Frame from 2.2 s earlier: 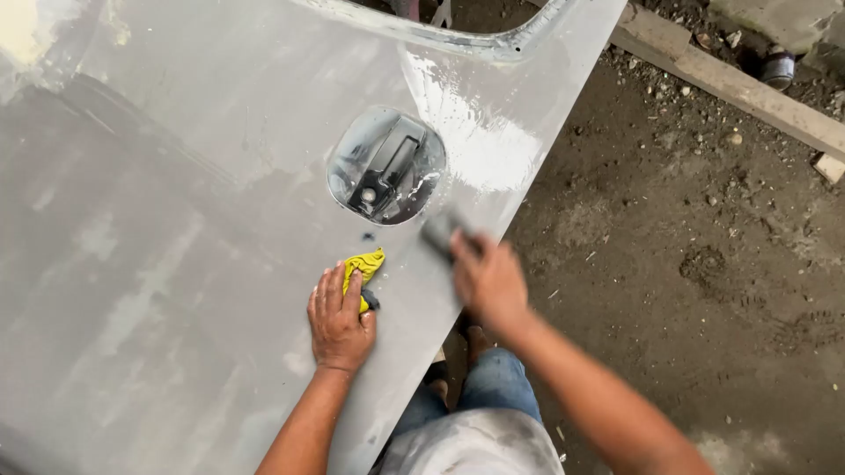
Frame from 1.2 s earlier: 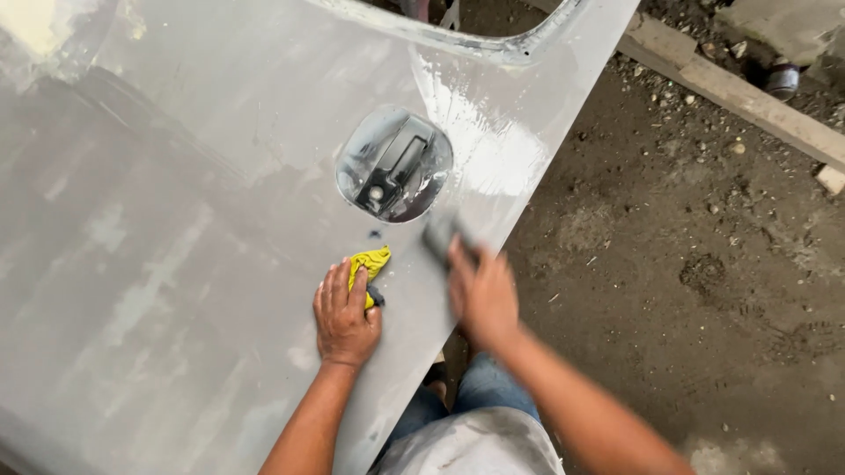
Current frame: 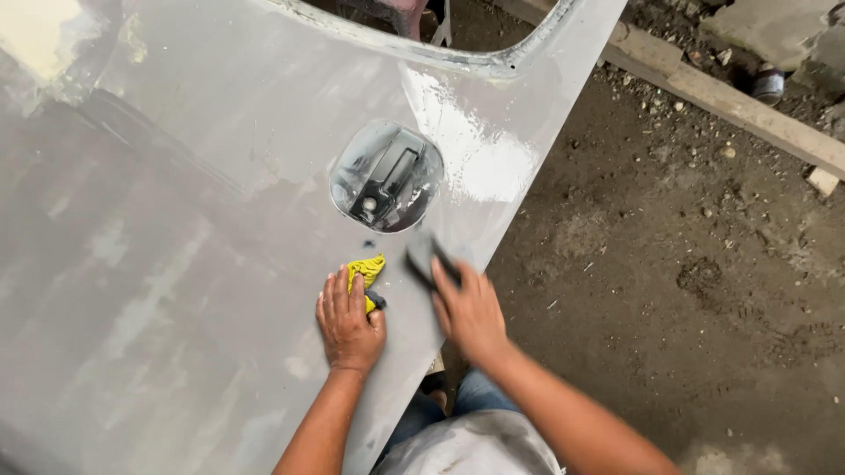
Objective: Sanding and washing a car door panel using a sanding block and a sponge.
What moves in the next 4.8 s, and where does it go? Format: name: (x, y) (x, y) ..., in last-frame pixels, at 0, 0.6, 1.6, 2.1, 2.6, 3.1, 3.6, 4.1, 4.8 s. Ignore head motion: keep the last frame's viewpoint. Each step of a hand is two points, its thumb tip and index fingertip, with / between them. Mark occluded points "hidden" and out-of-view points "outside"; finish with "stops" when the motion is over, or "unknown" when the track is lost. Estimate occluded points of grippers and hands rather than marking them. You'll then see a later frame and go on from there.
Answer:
long dark sanding block: (440, 274) (458, 253) (469, 184) (461, 212) (477, 224) (540, 114) (541, 110) (539, 121) (519, 134)
yellow and grey sponge cloth: (364, 280) (364, 281) (367, 285) (363, 285) (425, 268) (499, 182) (489, 117) (465, 268) (399, 281)
left hand: (373, 312)/(357, 274) (373, 311)/(357, 274) (374, 315)/(359, 277) (370, 314)/(358, 278) (445, 290)/(423, 257) (503, 213)/(495, 180) (499, 132)/(487, 108) (464, 296)/(462, 264) (410, 307)/(397, 276)
right hand: (437, 300)/(436, 260) (453, 272)/(453, 232) (458, 202)/(457, 166) (460, 237)/(452, 201) (480, 249)/(472, 213) (532, 131)/(542, 96) (531, 126)/(539, 92) (527, 138)/(535, 104) (503, 153)/(515, 118)

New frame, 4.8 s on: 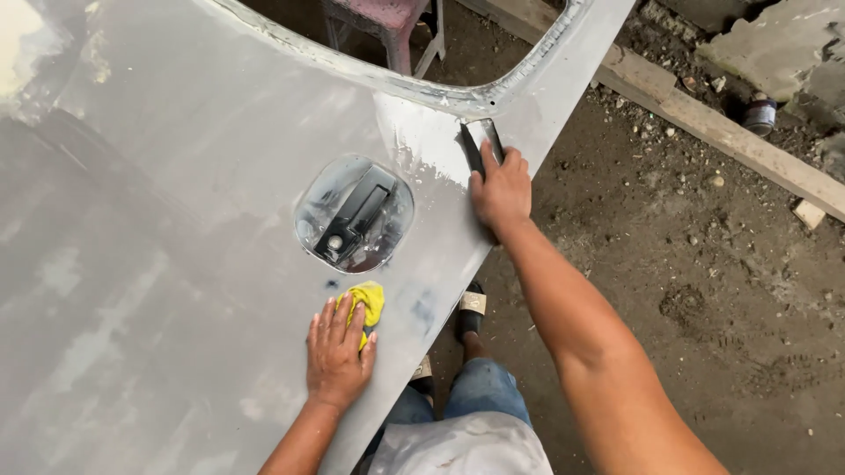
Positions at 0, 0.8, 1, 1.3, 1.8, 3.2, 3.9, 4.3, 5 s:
long dark sanding block: (487, 162) (500, 194) (542, 152) (561, 84) (553, 141) (505, 216) outside outside outside
yellow and grey sponge cloth: (362, 309) (454, 201) (485, 177) (491, 182) (407, 134) (449, 296) outside outside outside
left hand: (372, 336)/(360, 303) (464, 220)/(452, 191) (492, 199)/(484, 170) (499, 203)/(495, 175) (416, 154)/(395, 123) (452, 331)/(444, 298) outside outside outside
right hand: (471, 181)/(484, 146) (495, 218)/(497, 176) (533, 172)/(537, 136) (550, 95)/(562, 65) (541, 156)/(552, 123) (496, 235)/(501, 197) outside outside outside

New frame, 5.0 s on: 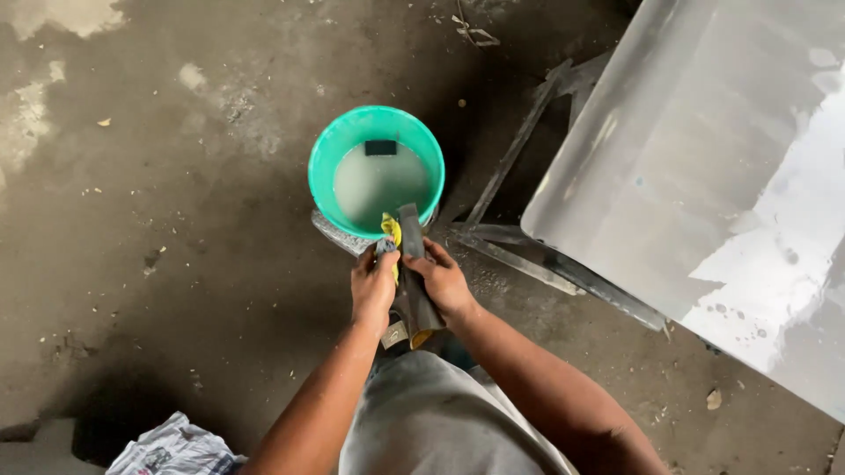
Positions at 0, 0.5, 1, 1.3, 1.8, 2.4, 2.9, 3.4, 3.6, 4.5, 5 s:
long dark sanding block: (416, 274) (417, 203) (418, 189) (420, 214) (420, 220) (421, 222) (394, 250) (399, 204) (391, 182) (697, 263) (722, 272)
yellow and grey sponge cloth: (388, 241) (376, 179) (396, 153) (398, 188) (408, 197) (383, 186) (386, 205) (391, 162) (390, 141) (624, 224) (617, 167)
left hand: (393, 253)/(392, 242) (381, 177)/(371, 170) (396, 156)/(397, 144) (398, 191)/(391, 177) (410, 194)/(413, 192) (375, 178)/(366, 182) (384, 202)/(381, 203) (380, 161)/(378, 158) (383, 122)/(388, 122) (625, 250)/(644, 223) (617, 166)/(629, 137)
right hand: (409, 257)/(409, 240) (411, 185)/(411, 179) (414, 173)/(415, 172) (417, 190)/(421, 198) (426, 195)/(412, 194) (424, 202)/(412, 211) (400, 221)/(393, 227) (407, 173)/(404, 154) (386, 162)/(409, 144) (680, 259)/(719, 256) (698, 275)/(737, 269)

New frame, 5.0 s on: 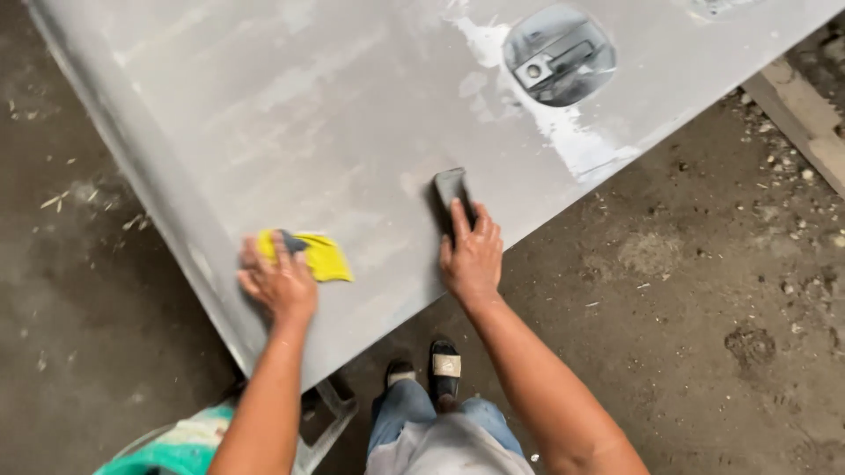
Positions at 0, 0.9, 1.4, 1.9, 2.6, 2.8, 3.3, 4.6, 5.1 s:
long dark sanding block: (456, 215) (598, 141) (598, 143) (592, 142) (564, 147) (533, 161) (534, 154) (530, 152) (475, 66)
yellow and grey sponge cloth: (304, 256) (253, 128) (543, 127) (270, 130) (436, 202) (386, 144) (413, 93) stops
left hand: (301, 258)/(273, 234) (275, 135)/(247, 115) (547, 157)/(554, 118) (296, 134)/(267, 116) (435, 210)/(433, 178) (394, 148)/(374, 120) (425, 102)/(411, 72) (419, 94)/(400, 66) (418, 96)/(399, 68)
right hand: (448, 240)/(458, 200) (578, 155)/(605, 122) (577, 157)/(604, 125) (572, 157)/(597, 121) (558, 170)/(560, 131) (552, 204)/(524, 154) (544, 180)/(525, 148) (554, 179)/(520, 142) (490, 97)/(462, 55)

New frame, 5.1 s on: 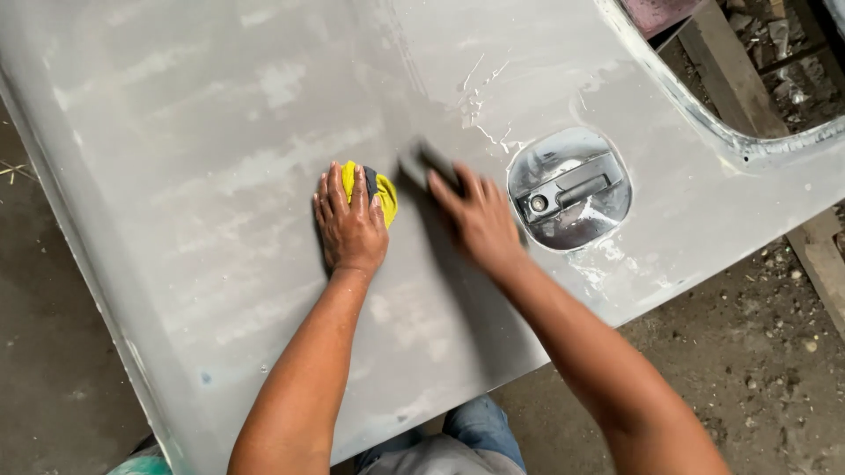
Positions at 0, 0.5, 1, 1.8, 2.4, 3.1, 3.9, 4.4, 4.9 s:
long dark sanding block: (449, 185) (433, 141) (509, 300) (530, 307) (454, 134) (458, 153) (470, 228) (452, 163) (525, 318)
left hand: (377, 199)/(357, 163) (377, 201)/(356, 165) (376, 199)/(356, 166) (377, 201)/(356, 166) (377, 204)/(358, 168) (379, 205)/(359, 168) (385, 217)/(371, 179) stops
right hand: (461, 221)/(432, 173) (448, 174)/(417, 130) (525, 325)/(466, 297) (499, 352)/(489, 309) (414, 153)/(420, 130) (424, 174)/(424, 148) (454, 248)/(444, 221) (428, 183)/(418, 158) (510, 341)/(491, 315)

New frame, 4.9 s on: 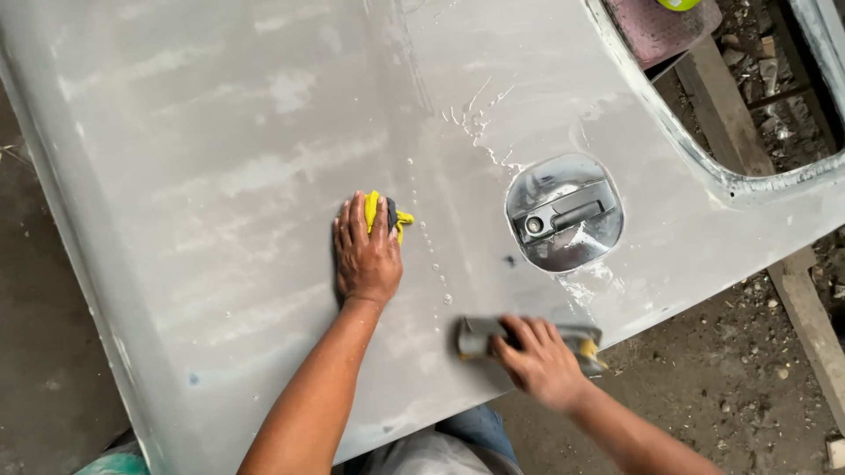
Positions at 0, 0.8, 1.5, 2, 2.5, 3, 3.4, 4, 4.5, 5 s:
long dark sanding block: (528, 343) (526, 278) (490, 260) (515, 350) (460, 192) (485, 238) (511, 325) (495, 219) (510, 198) (522, 334)
right hand: (512, 365)/(495, 338) (496, 273)/(505, 249) (463, 263)/(462, 240) (488, 359)/(485, 334) (436, 188)/(435, 166) (458, 238)/(459, 211) (490, 336)/(479, 310) (474, 217)/(470, 191) (480, 179)/(496, 155) (500, 349)/(487, 325)

